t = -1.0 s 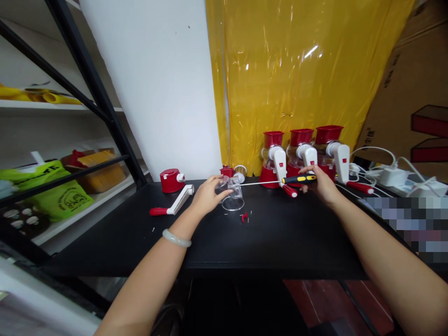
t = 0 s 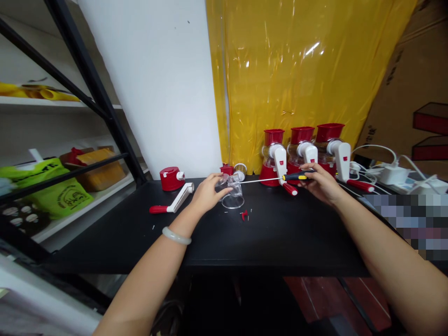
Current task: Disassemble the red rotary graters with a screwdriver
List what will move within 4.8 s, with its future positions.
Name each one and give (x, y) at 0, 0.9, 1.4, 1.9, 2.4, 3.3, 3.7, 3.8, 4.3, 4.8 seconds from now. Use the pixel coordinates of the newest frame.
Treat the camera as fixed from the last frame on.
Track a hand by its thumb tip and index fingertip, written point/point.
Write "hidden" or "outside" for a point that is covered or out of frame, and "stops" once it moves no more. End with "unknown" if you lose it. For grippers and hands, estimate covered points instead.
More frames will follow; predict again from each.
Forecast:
right hand: (302, 171)/(302, 169) (305, 166)/(299, 173) (312, 162)/(301, 173) (311, 164)/(302, 171) (305, 174)/(303, 168) (301, 172)/(301, 172) (302, 167)/(298, 175) (302, 168)/(300, 172) (300, 168)/(297, 173) (302, 164)/(296, 175)

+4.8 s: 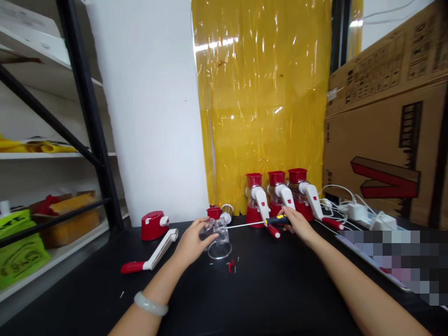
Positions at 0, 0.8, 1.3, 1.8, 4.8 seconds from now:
right hand: (283, 206)/(281, 216) (282, 215)/(283, 209) (279, 210)/(283, 216) (276, 215)/(281, 221) (279, 212)/(280, 219)

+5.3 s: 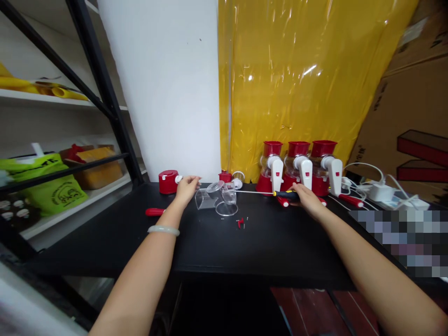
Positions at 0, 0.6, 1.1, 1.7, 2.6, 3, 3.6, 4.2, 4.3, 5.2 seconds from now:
left hand: (200, 176)/(200, 179) (212, 181)/(213, 184) (213, 181)/(214, 190) (215, 181)/(215, 190) (213, 179)/(216, 184) stops
right hand: (291, 183)/(289, 191) (289, 184)/(293, 194) (295, 181)/(295, 182) (295, 180)/(294, 191) (296, 185)/(296, 183) (297, 181)/(295, 185) (297, 180)/(297, 185) (298, 184)/(297, 182) (299, 187)/(298, 180) (300, 179)/(296, 185)

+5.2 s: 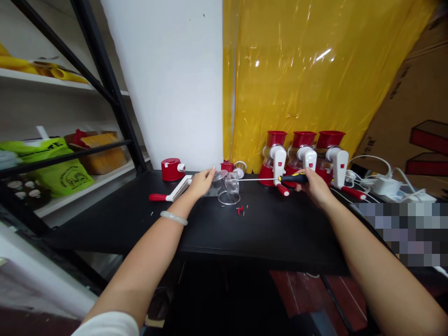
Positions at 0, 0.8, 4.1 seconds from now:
left hand: (215, 169)/(217, 174) (215, 169)/(216, 177) (229, 186)/(224, 173)

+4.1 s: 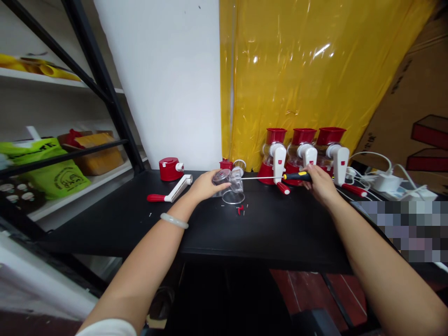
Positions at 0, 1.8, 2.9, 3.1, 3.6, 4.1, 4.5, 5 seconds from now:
left hand: (229, 185)/(224, 171) (228, 184)/(221, 169) (224, 181)/(217, 164) stops

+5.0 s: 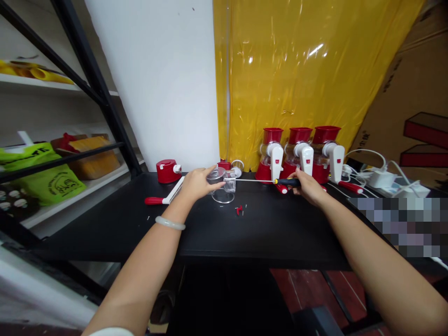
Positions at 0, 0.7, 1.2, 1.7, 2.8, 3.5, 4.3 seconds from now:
right hand: (292, 169)/(289, 178) (292, 169)/(290, 179) (288, 175)/(291, 175) (293, 168)/(291, 176) (297, 175)/(298, 169) (298, 172)/(299, 168) (296, 167)/(295, 173)

